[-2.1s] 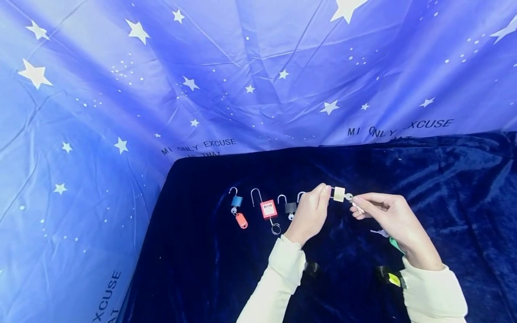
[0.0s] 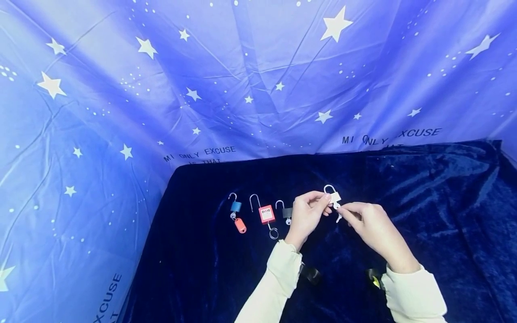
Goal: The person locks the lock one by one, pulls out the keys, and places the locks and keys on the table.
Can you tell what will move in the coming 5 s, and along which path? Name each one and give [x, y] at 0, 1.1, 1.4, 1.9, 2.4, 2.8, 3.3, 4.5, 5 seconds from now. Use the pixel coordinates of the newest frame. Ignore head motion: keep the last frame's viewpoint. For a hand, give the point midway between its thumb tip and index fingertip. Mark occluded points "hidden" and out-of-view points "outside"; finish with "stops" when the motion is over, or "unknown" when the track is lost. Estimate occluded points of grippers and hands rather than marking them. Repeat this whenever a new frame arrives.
small brass padlock: [334, 197] [330, 199] [334, 204] [337, 207] [338, 208] [337, 211] [336, 211] hidden hidden
bunch of small silver keys: [338, 209] [345, 221] [346, 224] [347, 232] [345, 235] [344, 233] [343, 233] hidden hidden
left hand: [338, 198] [335, 199] [339, 204] [343, 207] [343, 208] [342, 209] [339, 207] [310, 195] [309, 204]
right hand: [345, 212] [353, 223] [356, 228] [356, 231] [352, 234] [353, 234] [354, 234] [333, 214] [325, 216]

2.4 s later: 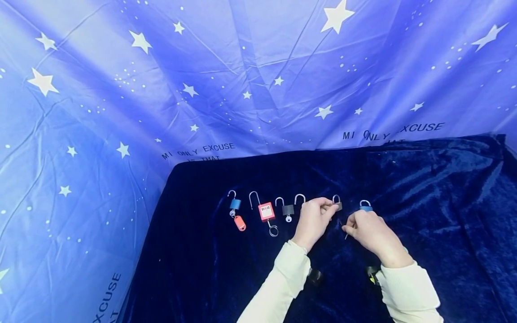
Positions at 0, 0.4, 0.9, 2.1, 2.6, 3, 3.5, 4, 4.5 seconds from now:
left hand: [344, 206] [343, 206] [340, 204] [310, 192] [310, 201] [312, 209] [315, 213] [316, 213] [315, 208]
right hand: [353, 232] [354, 232] [355, 232] [333, 212] [325, 214] [320, 219] [325, 212] [322, 212] [322, 204]

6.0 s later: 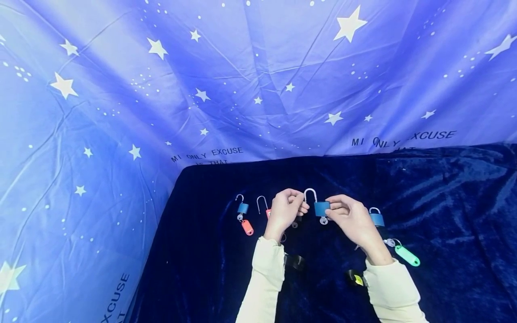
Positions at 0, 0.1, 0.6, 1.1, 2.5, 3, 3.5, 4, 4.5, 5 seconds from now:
left hand: [311, 195] [312, 196] [318, 197] [323, 196] [317, 189] [319, 186] [316, 188] [318, 189] [322, 190] [325, 190]

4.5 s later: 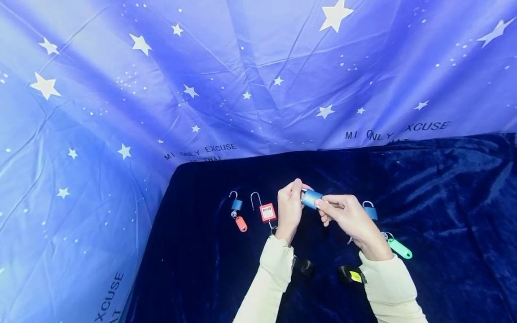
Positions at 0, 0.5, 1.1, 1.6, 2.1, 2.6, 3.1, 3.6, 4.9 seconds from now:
large blue padlock: [312, 199] [311, 200] [315, 193] [313, 188] [309, 186] [307, 187] [306, 189] [303, 187] [291, 182]
silver key of the large blue padlock: hidden hidden hidden hidden [318, 193] [315, 197] [312, 200] stops
left hand: [312, 186] [315, 186] [317, 181] [320, 188] [315, 187] [313, 187] [312, 189] [310, 185] [297, 179]
right hand: [324, 206] [323, 206] [326, 199] [323, 197] [327, 195] [325, 198] [320, 204] [316, 205] [321, 209]

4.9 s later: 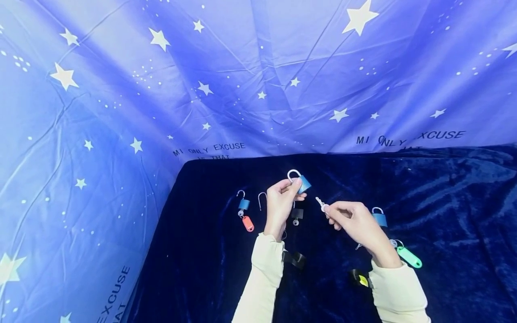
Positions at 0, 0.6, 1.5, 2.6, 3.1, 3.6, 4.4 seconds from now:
large blue padlock: [302, 184] [317, 195] [324, 206] [322, 208] [321, 208] hidden hidden
silver key of the large blue padlock: [322, 205] [325, 220] [324, 231] stops
left hand: [308, 182] [325, 196] [330, 205] [322, 200] [308, 188] [295, 194] [296, 202]
right hand: [332, 213] [335, 229] [337, 237] [336, 233] [331, 223] [316, 213] [309, 210]

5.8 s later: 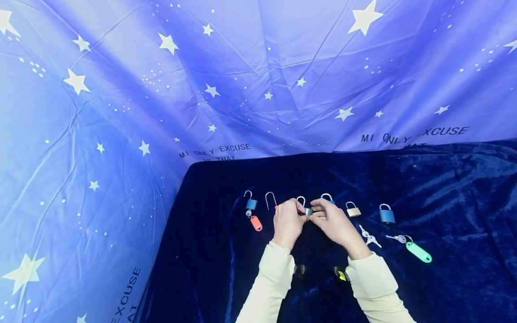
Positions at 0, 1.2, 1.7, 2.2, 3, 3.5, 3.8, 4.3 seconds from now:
black padlock with key: [306, 212] [309, 211] [312, 205] [310, 200] [312, 197] [307, 203] stops
left hand: [314, 214] [315, 214] [316, 202] [317, 200] [312, 194] stops
right hand: [317, 210] [319, 208] [323, 201] [322, 199] [320, 201] [318, 203] stops

